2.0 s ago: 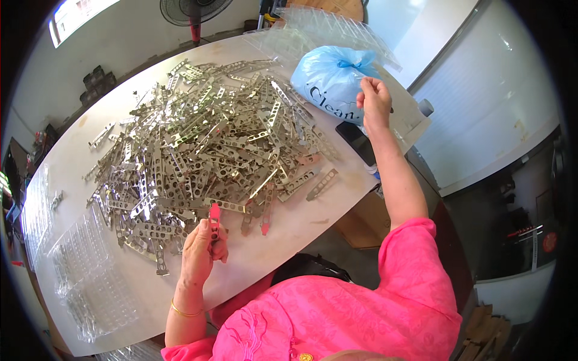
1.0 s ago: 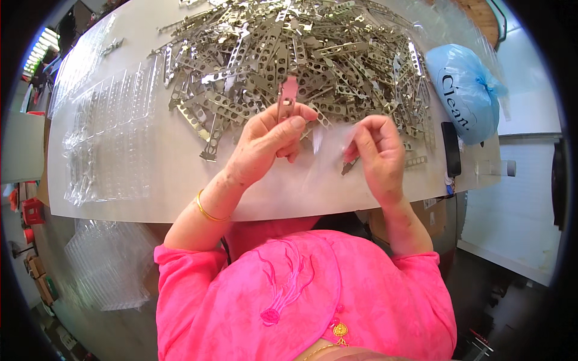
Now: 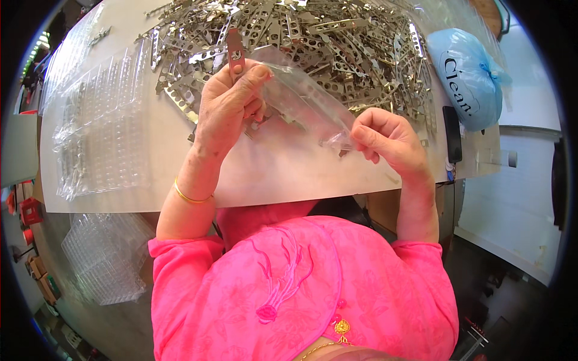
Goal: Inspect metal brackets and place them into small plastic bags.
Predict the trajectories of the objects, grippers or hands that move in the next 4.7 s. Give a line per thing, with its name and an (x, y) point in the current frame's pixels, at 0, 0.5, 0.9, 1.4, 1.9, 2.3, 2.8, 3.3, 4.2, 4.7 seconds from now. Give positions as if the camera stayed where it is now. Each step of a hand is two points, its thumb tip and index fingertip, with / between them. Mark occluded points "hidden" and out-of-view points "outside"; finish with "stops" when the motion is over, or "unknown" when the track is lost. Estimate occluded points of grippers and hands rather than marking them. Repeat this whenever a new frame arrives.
perforated metal bracket: (237, 63) (259, 72) (292, 97) (263, 80) (268, 83) (265, 80) (300, 114) (304, 120) (304, 124) (304, 131)
small clear plastic bag: (305, 99) (362, 66) (365, 60) (357, 69) (353, 72) (360, 71) (375, 64) (367, 64) (358, 81) (362, 91)
left hand: (261, 68)/(266, 73) (284, 81)/(293, 82) (314, 112)/(317, 113) (291, 91)/(299, 92) (293, 94)/(309, 81) (288, 89)/(301, 86) (291, 92)/(322, 120) (281, 77)/(330, 121) (299, 116)/(319, 124) (304, 105)/(314, 130)
right hand: (360, 133)/(355, 134) (362, 79)/(353, 79) (377, 62)/(369, 58) (382, 71)/(378, 68) (365, 76)/(354, 78) (376, 74)/(366, 74) (397, 65)/(386, 65) (367, 72)/(357, 77) (337, 97)/(338, 93) (332, 117)/(329, 98)

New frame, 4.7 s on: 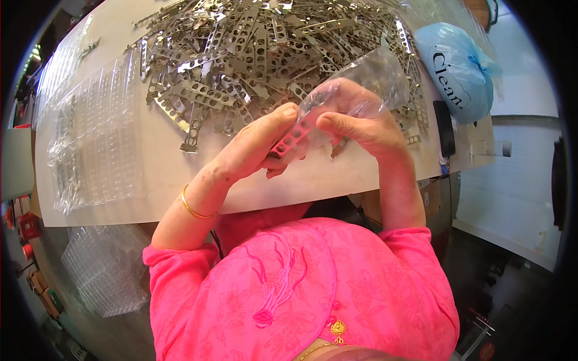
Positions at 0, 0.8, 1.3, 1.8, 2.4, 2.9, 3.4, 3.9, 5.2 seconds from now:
perforated metal bracket: (294, 134) (306, 126) (310, 124) (307, 126) (310, 119) (313, 125) (316, 123) (312, 120) (305, 112)
small clear plastic bag: (350, 92) (352, 110) (349, 99) (349, 111) (347, 103) (340, 106) (338, 116) (334, 112) (319, 104)
left hand: (293, 109)/(304, 134) (307, 136)/(316, 100) (298, 136)/(302, 124) (291, 124)/(309, 113) (302, 119)/(302, 129) (292, 131)/(294, 138) (296, 132)/(311, 108) (306, 126)/(310, 126) (297, 124)/(307, 118)
right hand: (321, 119)/(317, 101) (319, 134)/(315, 105) (339, 109)/(330, 94) (325, 129)/(320, 101) (327, 141)/(311, 98) (325, 140)/(316, 127) (310, 142)/(305, 139) (304, 140)/(298, 136) (314, 127)/(306, 117)

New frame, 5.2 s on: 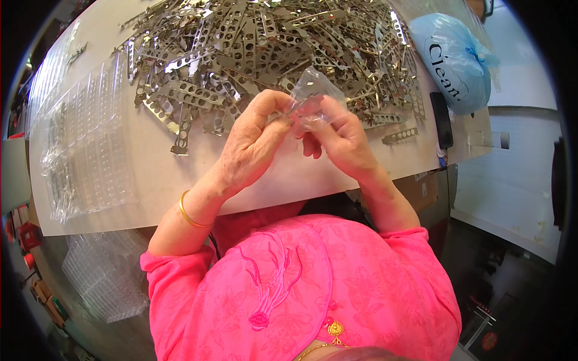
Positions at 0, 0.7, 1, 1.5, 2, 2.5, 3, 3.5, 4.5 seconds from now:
perforated metal bracket: (296, 108) (293, 107) (297, 114) (301, 117) (311, 115) (339, 88) (334, 98) (319, 118) (324, 115)
small clear plastic bag: (312, 99) (303, 96) (306, 108) (306, 121) (309, 121) (333, 96) (323, 99) (309, 113) (304, 110)
left hand: (289, 121)/(299, 114) (284, 118)/(292, 109) (291, 124)/(300, 114) (294, 126)/(295, 127) (291, 113)/(299, 103) (291, 112)/(291, 110) (293, 116)/(290, 112) (289, 110)/(283, 100) (271, 95)/(268, 91)
right hand: (307, 123)/(299, 113) (310, 120)/(311, 107) (305, 130)/(303, 115) (317, 119)/(313, 107) (328, 113)/(325, 107) (370, 95)/(369, 87) (352, 110)/(363, 99) (330, 130)/(331, 125) (349, 122)/(356, 112)

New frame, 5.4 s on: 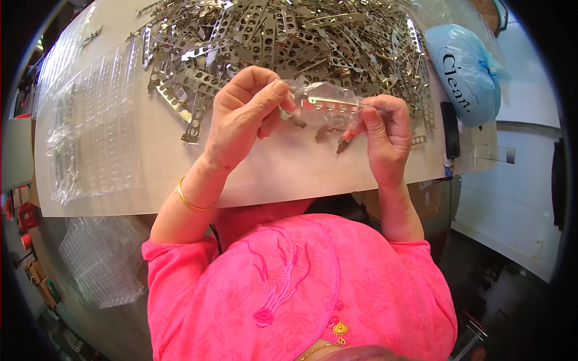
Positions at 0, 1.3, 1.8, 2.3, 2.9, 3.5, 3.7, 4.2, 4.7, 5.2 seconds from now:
perforated metal bracket: (340, 106) (340, 114) (344, 103) (351, 105) (351, 114) (360, 114) (358, 113) (354, 111) (346, 136) (75, 62)
small clear plastic bag: (327, 102) (325, 113) (326, 108) (322, 104) (342, 114) (352, 119) (352, 119) (352, 120) (340, 136) (75, 68)
left hand: (278, 85)/(283, 89) (291, 92)/(294, 96) (303, 104)/(302, 109) (277, 84)/(278, 85) (310, 117)/(310, 94) (317, 118)/(316, 107) (329, 122)/(332, 104) (326, 128)/(324, 124) (304, 148)/(297, 141) (78, 89)/(77, 87)
right hand: (369, 114)/(369, 105) (371, 113)/(367, 108) (373, 109)/(369, 104) (380, 109)/(378, 105) (371, 115)/(374, 108) (374, 112)/(373, 104) (385, 112)/(382, 105) (365, 111)/(361, 105) (327, 139)/(329, 128) (318, 124)/(315, 99)

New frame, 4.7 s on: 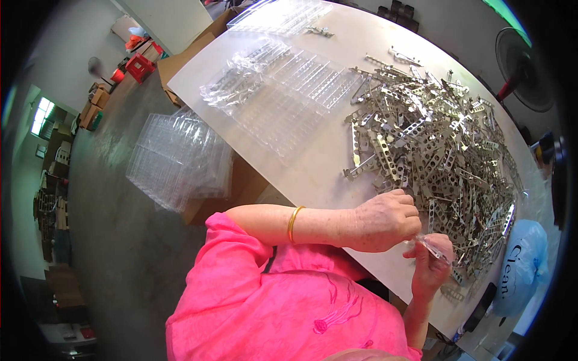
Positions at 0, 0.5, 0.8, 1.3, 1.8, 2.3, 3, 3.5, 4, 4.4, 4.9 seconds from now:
perforated metal bracket: (433, 250) (328, 47) (275, 38) (286, 52) (282, 54) hidden hidden hidden hidden hidden hidden
small clear plastic bag: (430, 248) (325, 51) (273, 40) (284, 54) (281, 55) hidden hidden hidden hidden hidden hidden
perforated metal bracket: hidden hidden hidden hidden hidden hidden (400, 132) (422, 121) (434, 194) (444, 187) (441, 192)
left hand: (407, 239)/(409, 232) (316, 65)/(315, 63) (268, 49)/(267, 49) (277, 59)/(277, 58) (278, 63)/(277, 63) (354, 101)/(352, 99) (393, 133)/(401, 128) (407, 122)/(412, 117) (423, 190)/(426, 192) (420, 170)/(425, 170) (422, 171)/(425, 170)
right hand: (421, 245)/(427, 240) (425, 232)/(433, 217) (421, 235)/(422, 228) (417, 233)/(418, 227) (414, 237)/(416, 230) (428, 246)/(434, 232) (413, 329)/(423, 335) (449, 253)/(460, 229) (446, 211)/(455, 190) (461, 206)/(469, 193) (455, 216)/(466, 203)

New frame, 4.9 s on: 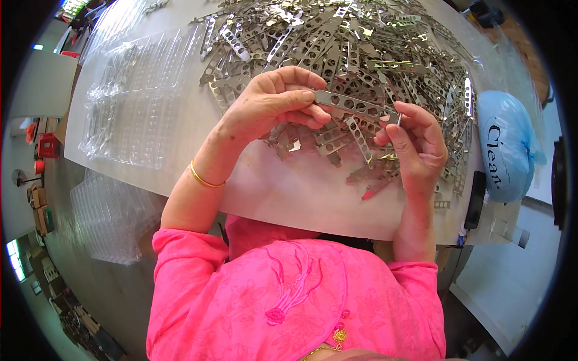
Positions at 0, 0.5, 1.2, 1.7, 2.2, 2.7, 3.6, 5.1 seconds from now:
perforated metal bracket: (356, 106) (353, 108) (347, 109) (348, 113) (330, 116) (336, 125) (199, 148) (190, 138)
left hand: (314, 91)/(321, 86) (307, 90)/(320, 86) (299, 90)/(315, 86) (302, 87)/(310, 99) (298, 84)/(310, 87) (327, 110)/(335, 104) (392, 260)/(401, 254) (394, 267)/(399, 261)
right hand: (392, 129)/(400, 105) (392, 133)/(399, 108) (385, 143)/(395, 118) (403, 135)/(391, 138) (360, 157)/(367, 145) (347, 149)/(346, 127) (225, 148)/(226, 146) (219, 144)/(222, 140)

